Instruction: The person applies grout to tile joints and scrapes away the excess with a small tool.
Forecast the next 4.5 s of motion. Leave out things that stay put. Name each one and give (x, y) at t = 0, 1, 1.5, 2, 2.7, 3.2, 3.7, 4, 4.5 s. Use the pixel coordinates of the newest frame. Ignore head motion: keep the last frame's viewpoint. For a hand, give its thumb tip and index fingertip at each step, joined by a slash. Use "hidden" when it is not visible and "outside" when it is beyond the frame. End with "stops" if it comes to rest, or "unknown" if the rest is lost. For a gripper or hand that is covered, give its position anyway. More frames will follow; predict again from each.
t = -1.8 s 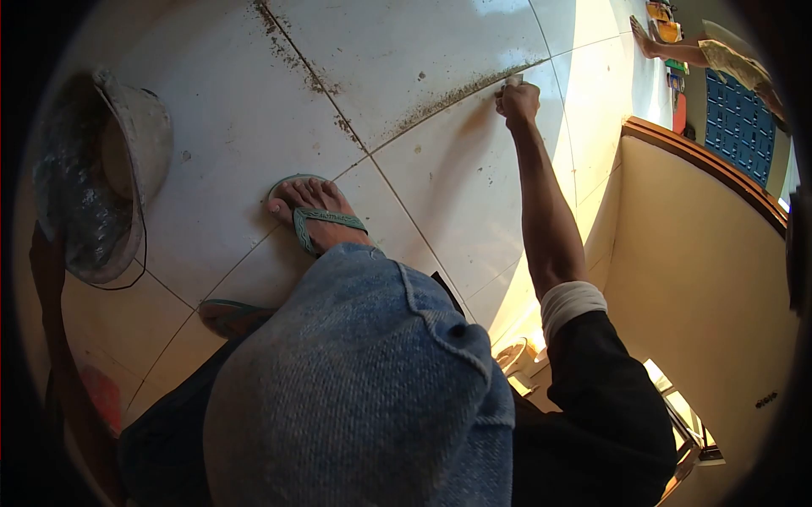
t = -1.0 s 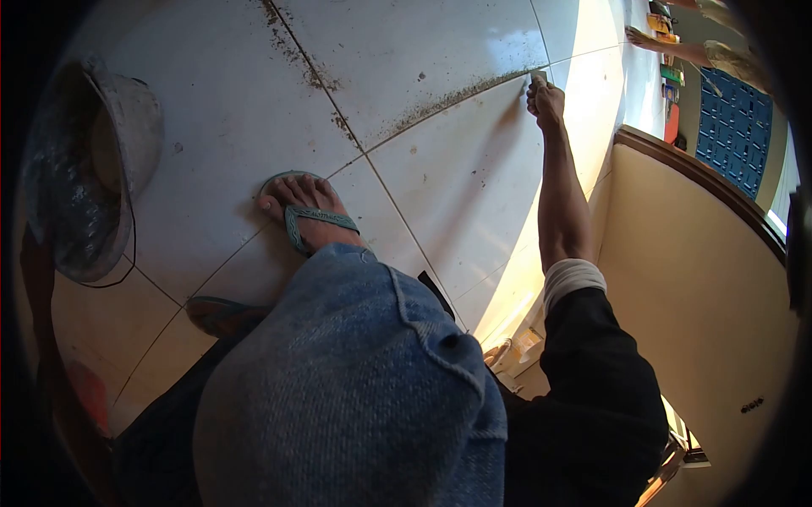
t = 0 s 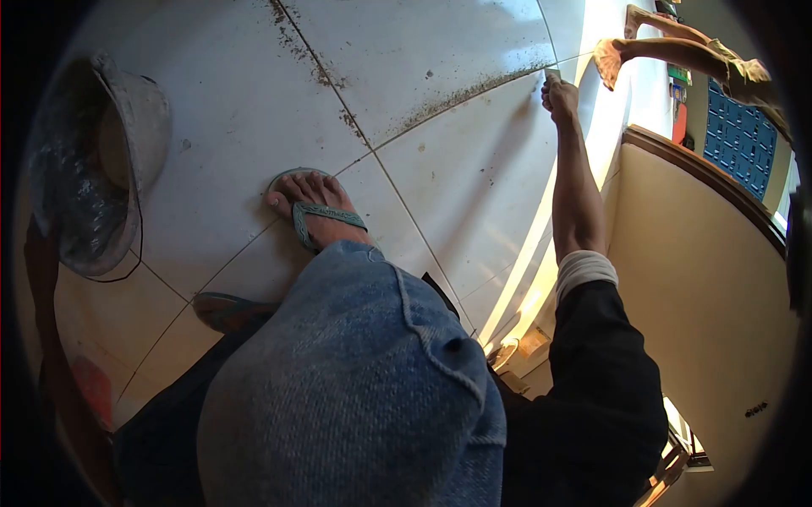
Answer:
small flat scraper blade: (552, 76) outside outside outside (561, 44) (609, 68) (592, 60) (581, 76) (609, 57)
left hand: (51, 220)/(38, 207) (279, 210)/(285, 189) (307, 103)/(323, 108) (257, 91)/(289, 97) (359, 28)/(371, 59) (467, 56)/(452, 83) (534, 26)/(525, 20) (635, 24)/(631, 15) (588, 24)/(596, 7)
right hand: (545, 73)/(543, 84) outside outside/(548, 1) outside (566, 48)/(565, 52) (610, 64)/(601, 67) (591, 60)/(585, 63) (582, 76)/(574, 82) (611, 59)/(601, 59)

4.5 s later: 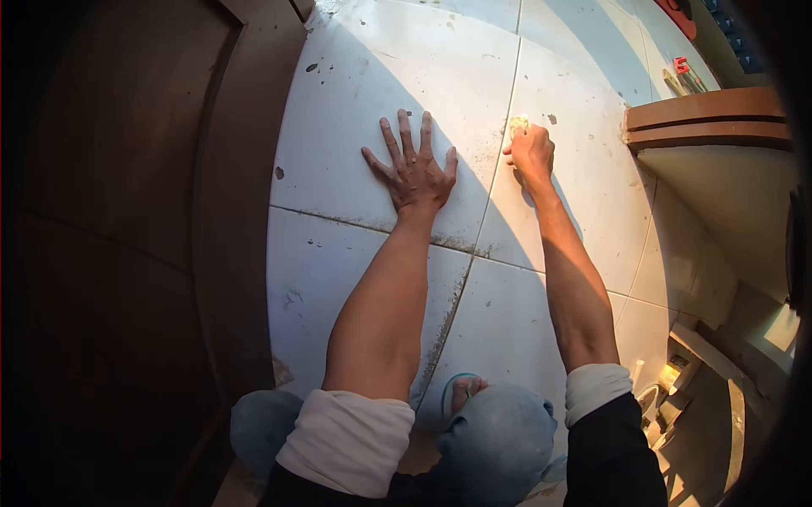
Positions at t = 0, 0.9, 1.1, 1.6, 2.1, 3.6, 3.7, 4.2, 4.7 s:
small flat scraper blade: (518, 128) (520, 66) (514, 115) (535, 44) (520, 59) (512, 138) (516, 118) (523, 72) (526, 59)
right hand: (522, 130)/(514, 142) (517, 68)/(525, 74) (511, 121)/(518, 128) (532, 45)/(531, 58) (518, 60)/(524, 68) (510, 138)/(500, 149) (513, 123)/(504, 136) (521, 72)/(513, 81) (523, 54)/(519, 65)

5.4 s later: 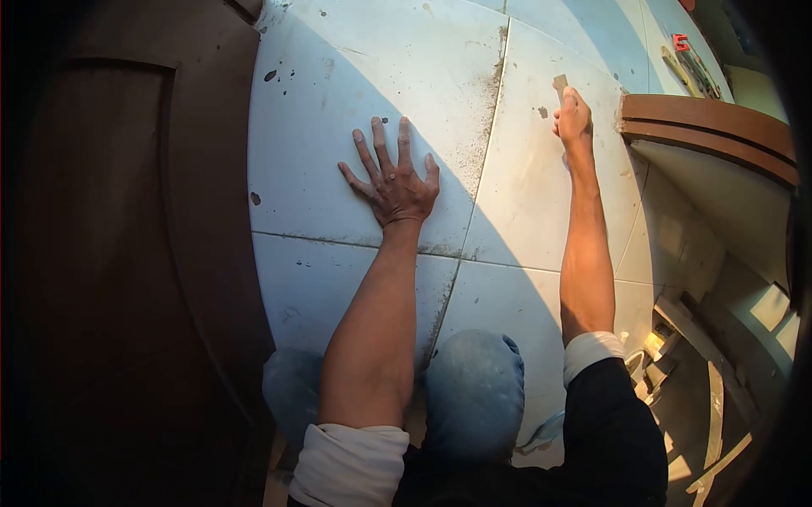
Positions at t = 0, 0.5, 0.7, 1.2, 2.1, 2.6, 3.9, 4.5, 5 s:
small flat scraper blade: (562, 89) (539, 137) (539, 138) (545, 115) (552, 152) (551, 145) (540, 124) (549, 55) (544, 142)
right hand: (561, 92)/(556, 91) (535, 147)/(543, 134) (536, 136)/(541, 126) (543, 130)/(546, 122) (548, 154)/(552, 146) (558, 150)/(563, 137) (539, 125)/(545, 121) (548, 62)/(557, 67) (546, 136)/(553, 136)

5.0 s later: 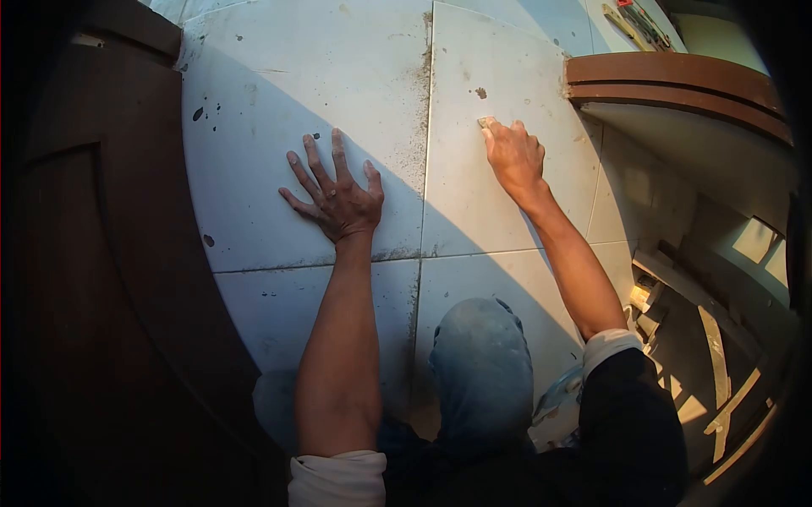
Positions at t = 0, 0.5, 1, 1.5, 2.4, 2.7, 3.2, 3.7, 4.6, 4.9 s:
small flat scraper blade: (486, 124) (483, 70) (463, 163) (439, 263) (593, 252) (609, 204) (607, 168) (603, 133) (563, 318) (564, 318)
left hand: (363, 169)/(336, 133) (363, 168)/(336, 133) (367, 166)/(340, 135) (368, 174)/(335, 140) (381, 371)/(381, 346) (383, 366)/(381, 340) (362, 407)/(360, 390) (378, 399)/(378, 380) (430, 396)/(439, 378) (404, 414)/(407, 395)
right hand: (487, 118)/(495, 116) (483, 88)/(488, 79) (501, 94)/(509, 93) (451, 262)/(450, 256) (598, 255)/(596, 251) (607, 206)/(605, 206) (600, 134)/(598, 130) (604, 143)/(600, 138) (562, 323)/(564, 323) (563, 323)/(564, 323)

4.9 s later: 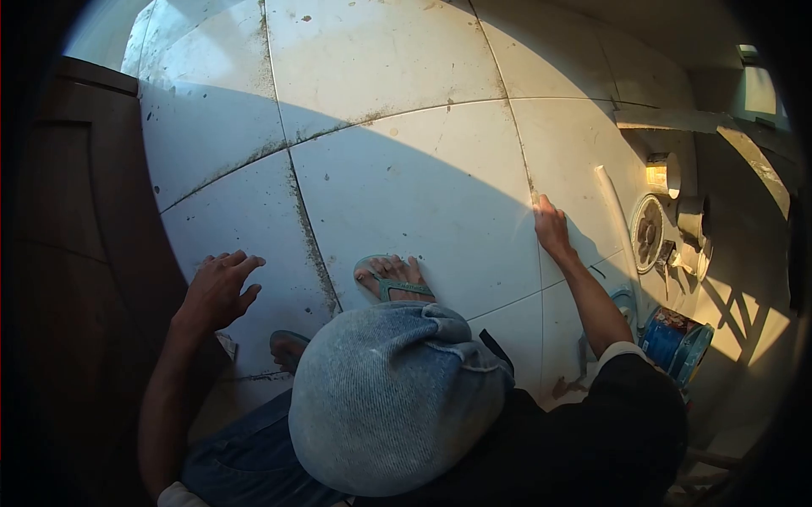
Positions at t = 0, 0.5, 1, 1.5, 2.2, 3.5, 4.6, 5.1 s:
small flat scraper blade: (535, 199) (545, 270) (598, 290) (614, 269) (579, 214) (536, 179) (616, 181) (594, 217)
thin bent metal rod: (600, 271) (600, 271) (600, 271) (600, 271) (600, 271) (627, 257) (377, 341) (364, 406)
left hand: (254, 289)/(258, 265) (278, 271)/(284, 247) (247, 262)/(257, 240) (381, 277)/(372, 265) (573, 197)/(564, 181) (544, 184)/(533, 189) (620, 194)/(605, 186) (593, 222)/(585, 212)
right hand: (537, 206)/(540, 207) (546, 278)/(549, 278) (597, 285)/(593, 289) (613, 264)/(607, 266) (587, 208)/(577, 209) (624, 254)/(621, 258) (394, 357)/(393, 358) (382, 415)/(373, 414)

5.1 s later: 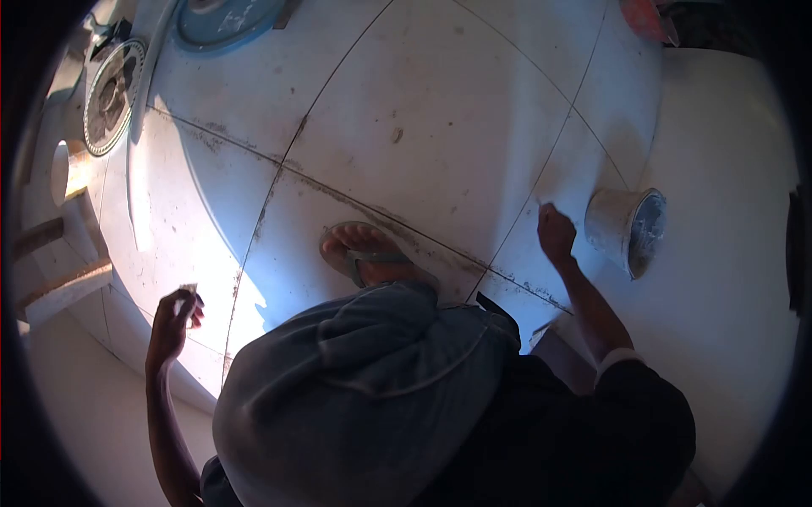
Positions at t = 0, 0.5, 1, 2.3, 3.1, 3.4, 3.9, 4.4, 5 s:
small flat scraper blade: (188, 298) hidden hidden (191, 154) (191, 153) (189, 155) (216, 203) hidden hidden
thin bent metal rod: (540, 204) (572, 108) (560, 136) outside (317, 87) (273, 159) outside (458, 9) (585, 109)
left hand: (192, 297)/(198, 304) (254, 324)/(252, 323) (284, 271)/(278, 272) (214, 162)/(188, 159) (214, 161)/(187, 157) (214, 162)/(186, 159) (236, 195)/(234, 207) (334, 143)/(340, 172) (547, 31)/(536, 30)
right hand: (543, 210)/(545, 215) (577, 105)/(579, 109) (565, 143)/(566, 145) outside (291, 150)/(292, 152) (275, 161)/(284, 161) outside (480, 8)/(481, 9) (603, 108)/(606, 113)

